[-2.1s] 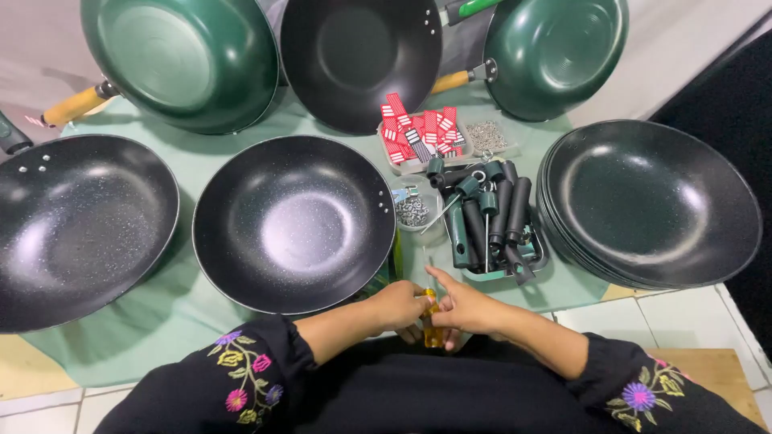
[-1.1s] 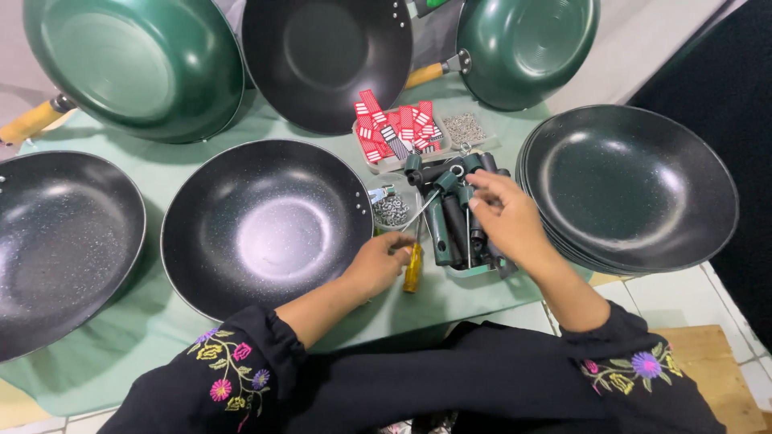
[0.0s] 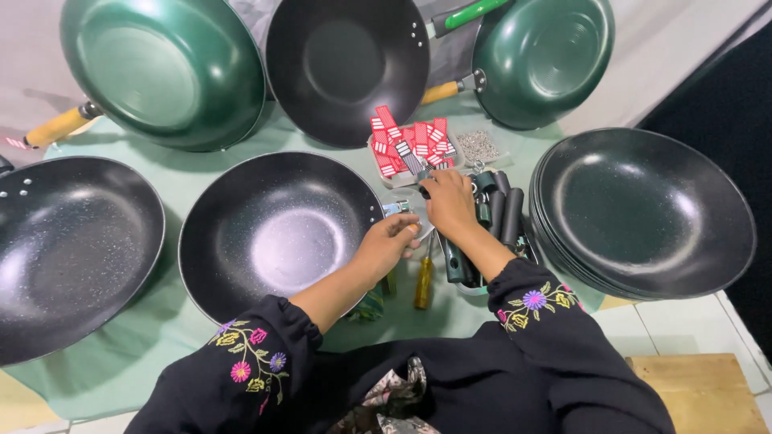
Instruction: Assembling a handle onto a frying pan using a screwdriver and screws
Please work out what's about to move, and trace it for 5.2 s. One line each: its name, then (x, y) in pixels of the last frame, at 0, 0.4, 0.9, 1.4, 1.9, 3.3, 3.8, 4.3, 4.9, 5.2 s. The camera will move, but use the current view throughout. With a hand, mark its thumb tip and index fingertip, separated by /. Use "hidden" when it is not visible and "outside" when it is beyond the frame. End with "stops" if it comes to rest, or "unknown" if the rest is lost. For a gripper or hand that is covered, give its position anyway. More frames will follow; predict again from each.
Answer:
black cylindrical pan handle: (439, 180) (434, 174) (349, 215) (326, 240) (347, 228) (339, 213) (345, 215) (412, 188) (451, 201) (445, 202)
left hand: (415, 229)/(418, 220) (384, 223)/(391, 211) (361, 244)/(354, 206) (328, 236)/(337, 200) (354, 245)/(348, 195) (350, 223)/(345, 207) (359, 229)/(353, 190) (366, 229)/(364, 203) (394, 224)/(388, 197) (409, 223)/(404, 198)
right hand: (429, 201)/(423, 185) (429, 178)/(433, 161) (345, 210)/(351, 179) (318, 252)/(313, 219) (362, 200)/(366, 166) (352, 249)/(341, 205) (352, 231)/(345, 207) (407, 200)/(406, 170) (460, 213)/(449, 195) (457, 214)/(444, 197)

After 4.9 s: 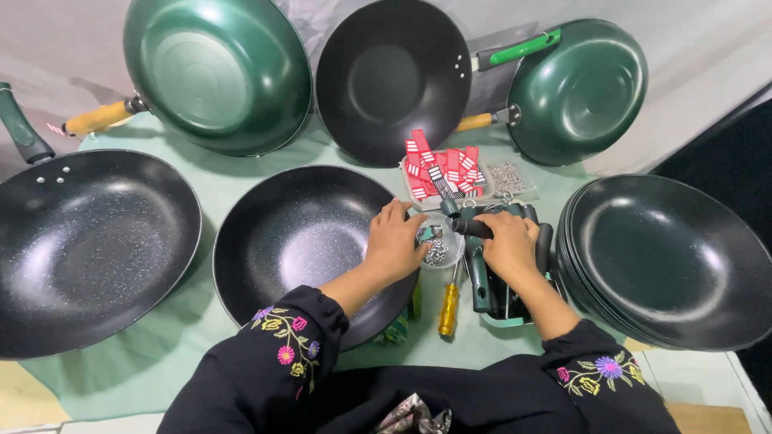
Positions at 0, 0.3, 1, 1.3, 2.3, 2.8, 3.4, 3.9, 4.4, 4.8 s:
black cylindrical pan handle: (482, 229) (477, 229) (474, 228) (472, 227) (469, 228) stops
right hand: (487, 241)/(478, 222) (484, 241)/(473, 223) (482, 239)/(470, 221) (482, 236)/(469, 219) (481, 240)/(464, 222) (474, 243)/(457, 222) (470, 242)/(452, 224) (475, 241)/(457, 223) (481, 241)/(465, 222) (471, 240)/(452, 223)

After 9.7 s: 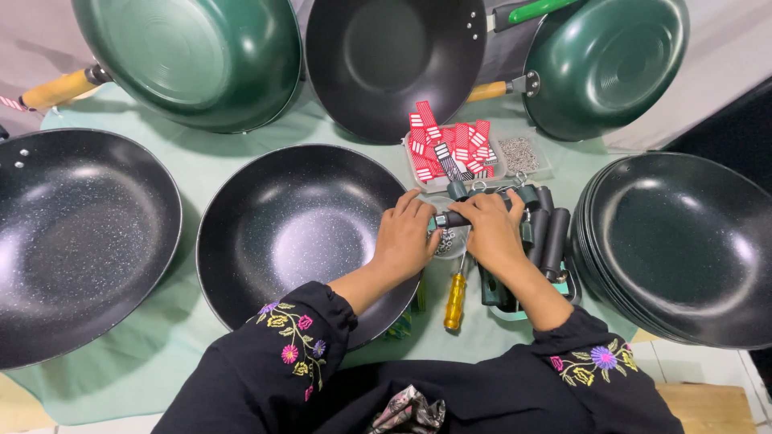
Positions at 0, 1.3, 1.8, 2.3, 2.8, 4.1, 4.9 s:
left hand: (439, 231)/(432, 216) (439, 231)/(432, 216) (440, 231)/(432, 217) (439, 232)/(432, 216) (438, 232)/(432, 215) (440, 234)/(437, 210) (476, 279)/(482, 261)
right hand: (476, 231)/(454, 209) (476, 228)/(454, 209) (478, 228)/(456, 208) (476, 227)/(456, 208) (473, 226)/(456, 207) (493, 214)/(491, 196) (501, 243)/(495, 238)

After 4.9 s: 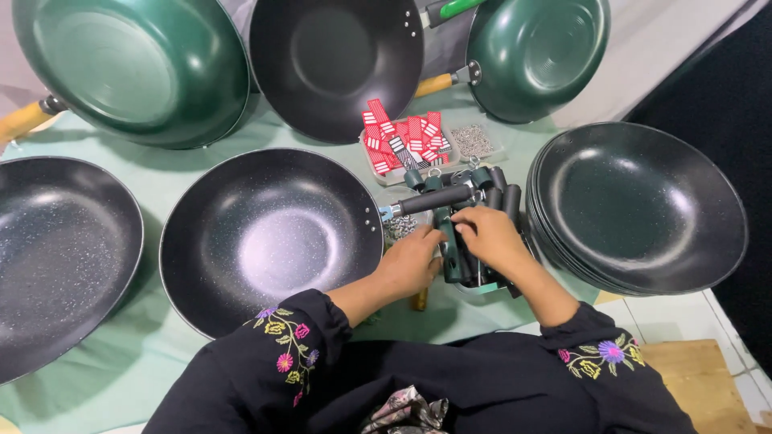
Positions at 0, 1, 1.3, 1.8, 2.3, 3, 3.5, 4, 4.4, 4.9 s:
left hand: (439, 261)/(443, 242) (460, 269)/(464, 248) (458, 272)/(462, 251) (451, 282)/(457, 267) (448, 281)/(456, 267) (449, 276)/(455, 258) (443, 267)/(449, 248) (440, 253)/(449, 243) (439, 258)/(446, 250) (433, 243)/(445, 234)
right hand: (460, 224)/(454, 220) (491, 233)/(489, 221) (491, 237)/(489, 226) (483, 259)/(482, 235) (491, 230)/(489, 227) (450, 220)/(458, 207) (456, 217)/(461, 217) (467, 216)/(459, 216) (467, 211)/(458, 215) (472, 205)/(461, 206)

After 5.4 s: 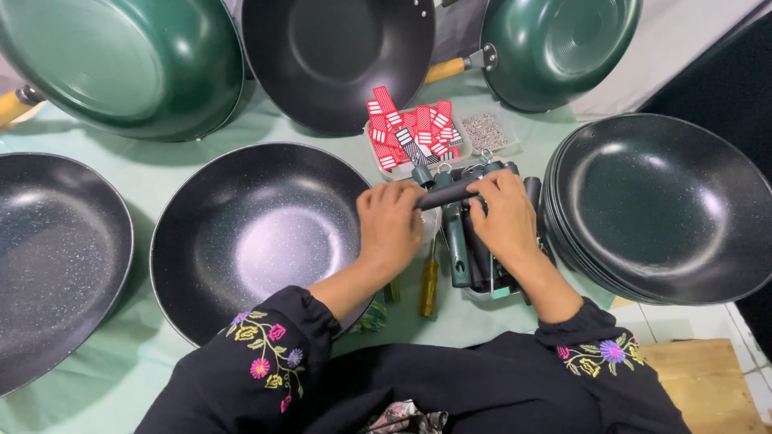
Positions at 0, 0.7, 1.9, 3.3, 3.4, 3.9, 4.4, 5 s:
black cylindrical pan handle: (452, 193) (453, 213) (459, 224) stops
dark green end cap with long eye bolt: (443, 180) (443, 180) (438, 180) (358, 256) (352, 256) (304, 245) (313, 238) (340, 237)
left hand: (413, 210)/(422, 197) (414, 219)/(412, 214) (441, 190)/(432, 196) (368, 286)/(365, 240) (358, 285)/(352, 243) (308, 277)/(297, 233) (316, 270)/(304, 234) (324, 263)/(321, 226)
right hand: (477, 202)/(472, 190) (496, 205)/(477, 196) (444, 169)/(441, 160) (384, 244)/(368, 228) (381, 246)/(371, 233) (432, 207)/(423, 200) (396, 226)/(391, 217) (382, 227)/(371, 224)

